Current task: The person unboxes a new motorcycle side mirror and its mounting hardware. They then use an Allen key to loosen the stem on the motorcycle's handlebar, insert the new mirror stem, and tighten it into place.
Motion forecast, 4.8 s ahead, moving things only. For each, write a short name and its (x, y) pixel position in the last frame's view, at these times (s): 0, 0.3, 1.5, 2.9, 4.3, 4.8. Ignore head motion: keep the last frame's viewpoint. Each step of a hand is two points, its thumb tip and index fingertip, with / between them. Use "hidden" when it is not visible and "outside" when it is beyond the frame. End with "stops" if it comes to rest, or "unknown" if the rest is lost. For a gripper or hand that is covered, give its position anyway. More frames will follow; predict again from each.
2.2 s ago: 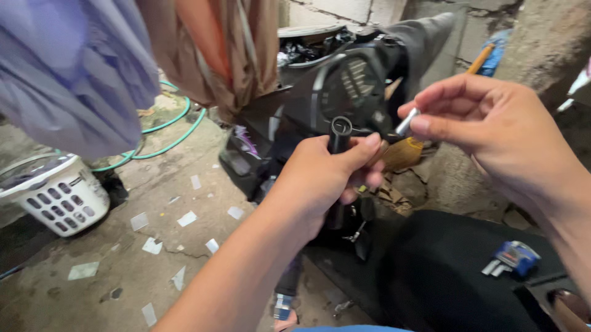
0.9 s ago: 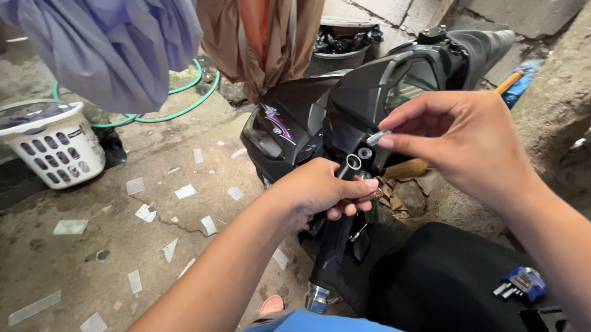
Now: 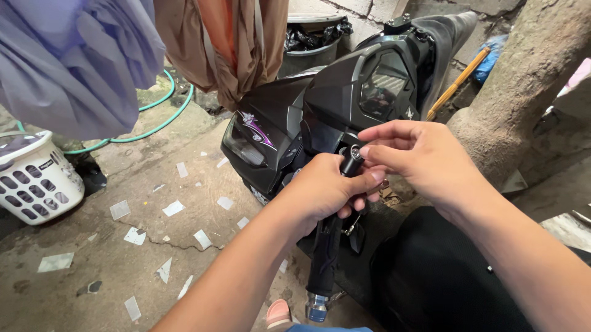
black mirror stem: (340, 184) (333, 184) (311, 174) (294, 148) (316, 141) (326, 144)
silver socket bolt: (356, 151) (343, 149) (334, 141) hidden hidden hidden
brass threaded adapter: (377, 187) (366, 174) (344, 170) hidden hidden hidden
left hand: (381, 176)/(378, 187) (366, 158)/(367, 181) (349, 153)/(345, 178) (323, 132)/(325, 145) (342, 157)/(336, 143) (340, 169)/(339, 152)
right hand: (372, 153)/(364, 142) (391, 140)/(377, 134) (355, 165)/(343, 139) (387, 157)/(377, 150) (327, 150)/(340, 139) (333, 153)/(346, 162)

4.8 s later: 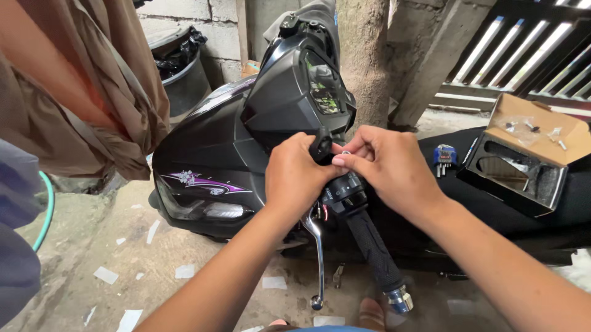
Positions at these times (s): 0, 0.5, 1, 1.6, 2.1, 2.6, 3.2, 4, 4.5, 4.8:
black mirror stem: (319, 153) (322, 152) (328, 146) (320, 186) (324, 195) (337, 195) (337, 191) (308, 138) (313, 132) (316, 133)
silver socket bolt: hidden hidden hidden hidden (331, 148) (342, 152) hidden hidden hidden hidden
brass threaded adapter: hidden hidden (350, 153) (340, 172) (333, 187) (340, 187) (348, 187) (347, 154) (338, 151) (338, 152)
left hand: (348, 166)/(334, 153) (351, 165)/(334, 152) (350, 169)/(339, 150) (342, 170)/(340, 178) (340, 168)/(345, 179) (360, 168)/(359, 175) (344, 151)/(343, 170) (336, 168)/(316, 152) (339, 161)/(328, 134) (343, 161)/(328, 138)
right hand: (338, 157)/(350, 157) (342, 159)/(340, 149) (346, 159)/(349, 146) (345, 162)/(345, 151) (344, 146)/(334, 137) (354, 151)/(346, 142) (381, 145)/(368, 141) (349, 155)/(352, 135) (334, 153)/(340, 133) (340, 153)/(336, 141)

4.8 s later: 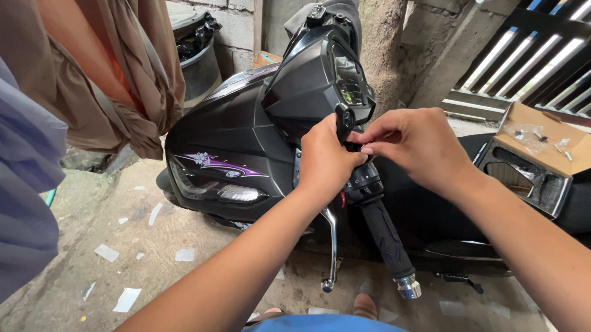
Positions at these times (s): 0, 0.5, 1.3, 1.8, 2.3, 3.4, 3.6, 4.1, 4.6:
left hand: (368, 155)/(355, 133) (368, 156)/(354, 131) (371, 151)/(355, 132) (368, 158)/(360, 133) (363, 158)/(355, 136) (375, 145)/(349, 135) (375, 140)/(342, 134) (372, 145)/(348, 136) (369, 144)/(349, 134)
right hand: (368, 146)/(365, 134) (368, 148)/(367, 122) (366, 149)/(359, 137) (366, 152)/(365, 136) (370, 154)/(371, 144) stops

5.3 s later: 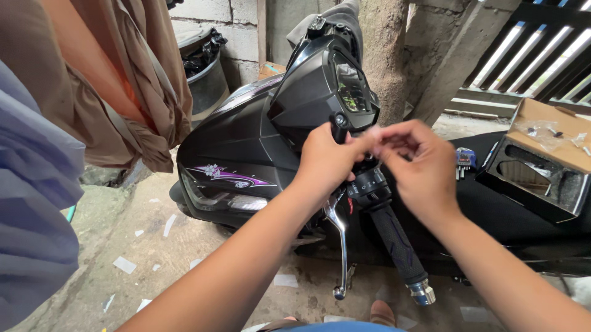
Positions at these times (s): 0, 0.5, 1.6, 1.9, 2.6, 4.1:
black mirror stem: (340, 133) (407, 172) (551, 170) (543, 171) (509, 164) (359, 186)
silver socket bolt: (340, 120) hidden hidden hidden (509, 138) (354, 153)
brass threaded adapter: hidden (477, 166) hidden hidden (573, 147) (573, 147)
left hand: (375, 135)/(353, 148) (424, 134)/(424, 151) (554, 153)/(557, 160) (547, 150)/(554, 161) (501, 138)/(515, 144) (347, 153)/(349, 146)
right hand: (375, 145)/(380, 135) (477, 162)/(482, 153) (559, 157)/(563, 147) (568, 147)/(561, 142) (505, 135)/(490, 143) (406, 146)/(389, 140)

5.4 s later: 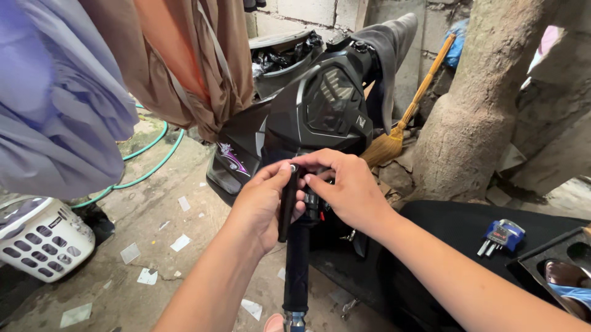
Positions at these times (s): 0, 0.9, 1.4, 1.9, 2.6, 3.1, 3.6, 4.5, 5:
black mirror stem: (287, 204) (296, 190) (523, 290) (534, 310) (507, 314) outside outside outside (548, 233)
silver socket bolt: (293, 168) (452, 223) (553, 258) (561, 284) (533, 284) outside outside outside (565, 198)
left hand: (285, 164)/(294, 165) (304, 149)/(313, 145) (552, 257)/(561, 266) (550, 272)/(567, 293) (528, 282)/(546, 301) outside outside outside (556, 195)/(577, 203)
right hand: (309, 179)/(293, 162) (411, 219)/(401, 198) (567, 299)/(549, 287) outside (584, 281)/(582, 284) outside outside outside outside/(571, 170)

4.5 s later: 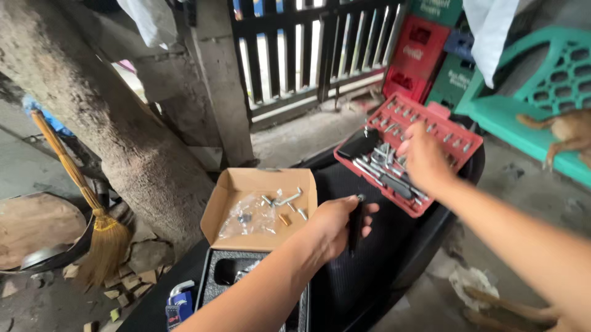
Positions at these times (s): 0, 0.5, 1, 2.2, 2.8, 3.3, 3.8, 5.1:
black mirror stem: (356, 225) outside hidden outside outside outside outside outside
silver socket bolt: (360, 197) (100, 330) hidden outside outside hidden hidden hidden
left hand: (353, 198)/(367, 202) outside/(118, 318) unknown
right hand: (414, 143)/(409, 134) (82, 266)/(93, 286) unknown

